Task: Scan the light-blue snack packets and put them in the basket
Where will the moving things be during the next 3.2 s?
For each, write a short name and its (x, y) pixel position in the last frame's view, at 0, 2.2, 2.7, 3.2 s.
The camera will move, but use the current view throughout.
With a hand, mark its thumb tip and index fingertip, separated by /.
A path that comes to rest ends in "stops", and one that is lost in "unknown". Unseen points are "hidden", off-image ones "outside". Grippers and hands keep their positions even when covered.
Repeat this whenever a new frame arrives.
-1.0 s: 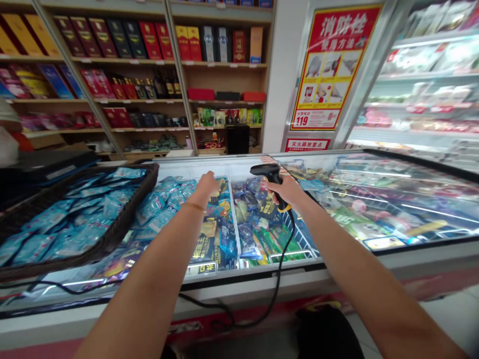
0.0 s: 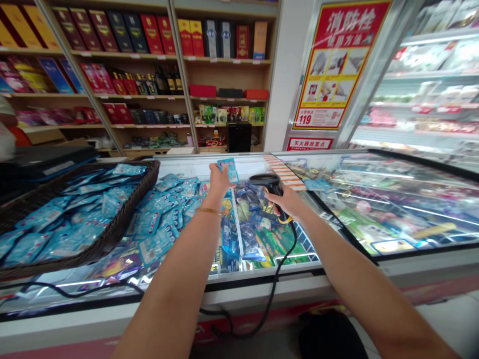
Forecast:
black and yellow barcode scanner: (272, 186) (344, 187) (274, 178) (288, 184)
light-blue snack packet: hidden (205, 211) (221, 199) (236, 189)
right hand: (262, 196)/(269, 193) (333, 195)/(341, 196) (265, 188)/(272, 187) (277, 190)/(284, 192)

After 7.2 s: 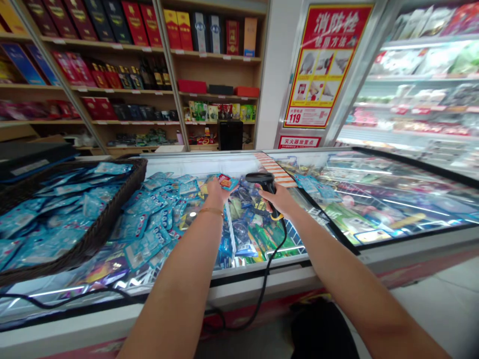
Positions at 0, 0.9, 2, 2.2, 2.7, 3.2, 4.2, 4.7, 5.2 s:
black and yellow barcode scanner: (265, 184) (269, 183) (264, 186) (263, 186) (266, 189) (265, 187) (270, 183) (336, 176) (296, 175)
light-blue snack packet: hidden (231, 176) (232, 176) (233, 176) (235, 180) (234, 177) (233, 177) (300, 179) hidden
right hand: (255, 193)/(264, 193) (260, 193)/(267, 194) (256, 198)/(262, 198) (256, 200)/(261, 198) (258, 198)/(265, 200) (257, 197)/(264, 198) (261, 193)/(269, 194) (323, 185)/(333, 186) (285, 183)/(295, 184)

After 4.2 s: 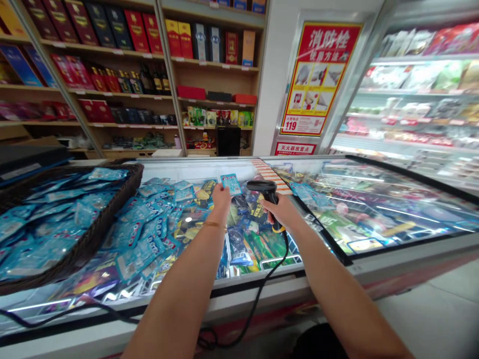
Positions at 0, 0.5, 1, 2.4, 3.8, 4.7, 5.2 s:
black and yellow barcode scanner: (266, 191) (330, 185) (292, 184) (273, 188) (268, 192) (337, 189) (324, 192)
light-blue snack packet: (231, 184) (296, 187) hidden hidden hidden hidden hidden
light-blue snack packet: hidden hidden hidden (227, 181) (235, 179) (292, 186) hidden
left hand: (232, 187)/(229, 186) (298, 188)/(293, 186) (241, 180)/(236, 177) (223, 184)/(225, 183) (230, 186)/(229, 183) (291, 189)/(289, 188) (274, 183)/(275, 183)
right hand: (258, 202)/(266, 203) (318, 194)/(327, 195) (282, 191)/(291, 193) (265, 198)/(271, 199) (262, 204)/(267, 204) (325, 200)/(335, 199) (314, 202)/(322, 201)

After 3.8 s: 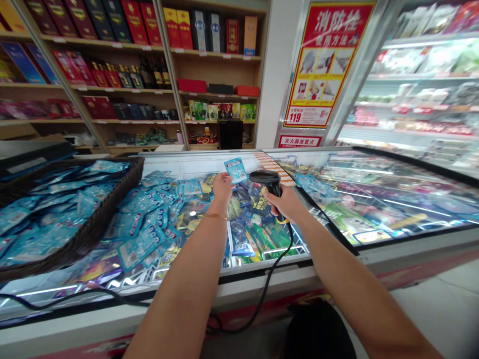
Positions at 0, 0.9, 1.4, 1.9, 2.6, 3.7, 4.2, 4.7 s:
black and yellow barcode scanner: (269, 182) (343, 179) (329, 182) (269, 177) (273, 183) (267, 186) (335, 181) (332, 181)
light-blue snack packet: (236, 171) (295, 177) hidden hidden hidden hidden hidden hidden
light-blue snack packet: hidden hidden hidden hidden (233, 173) (230, 172) (280, 172) hidden
left hand: (231, 177)/(230, 175) (294, 181)/(292, 179) (276, 175)/(277, 175) (208, 179)/(196, 178) (231, 177)/(231, 175) (227, 178)/(225, 176) (281, 175)/(279, 174) (273, 174)/(269, 169)
right hand: (263, 195)/(269, 195) (330, 191)/(340, 189) (318, 192)/(326, 191) (261, 189)/(267, 187) (267, 195)/(272, 196) (263, 199)/(267, 198) (321, 191)/(333, 192) (318, 190)/(327, 190)

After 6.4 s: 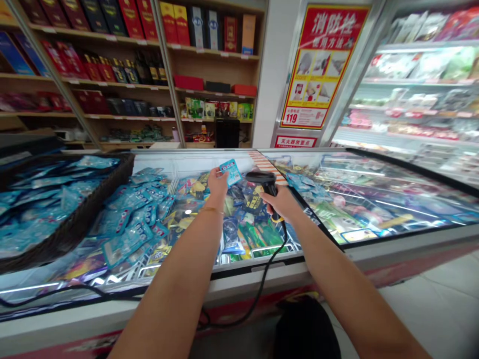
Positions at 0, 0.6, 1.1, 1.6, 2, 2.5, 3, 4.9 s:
black and yellow barcode scanner: (266, 182) (265, 183) (303, 175) (302, 178) (260, 167) (258, 176) (262, 177) (327, 177)
light-blue snack packet: (230, 172) (230, 171) (272, 172) hidden hidden hidden hidden hidden
light-blue snack packet: hidden hidden hidden hidden hidden hidden (217, 166) (299, 177)
left hand: (228, 170)/(223, 169) (228, 168)/(222, 167) (269, 172)/(264, 168) (261, 163)/(257, 162) (170, 169)/(166, 168) (155, 176)/(150, 171) (217, 166)/(215, 166) unknown
right hand: (257, 194)/(263, 193) (258, 196)/(263, 196) (292, 186)/(301, 187) (293, 189)/(302, 189) (250, 179)/(258, 180) (250, 189)/(259, 188) (254, 189)/(260, 189) (312, 185)/(321, 186)

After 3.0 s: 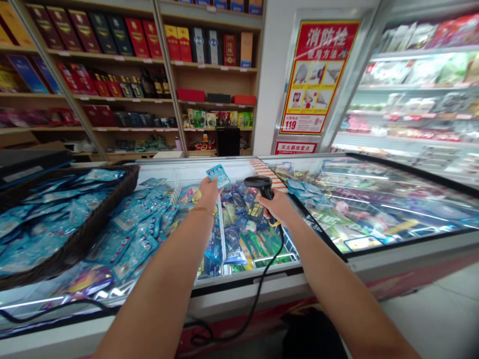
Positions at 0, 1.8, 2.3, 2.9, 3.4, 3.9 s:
black and yellow barcode scanner: (263, 186) (327, 185) (257, 181) (261, 188) (266, 186) (265, 188)
light-blue snack packet: (219, 177) (299, 186) hidden hidden hidden hidden
light-blue snack packet: hidden hidden hidden (184, 175) (236, 192) (226, 186)
right hand: (255, 198)/(262, 198) (313, 194)/(321, 194) (250, 193)/(257, 192) (253, 200)/(260, 199) stops

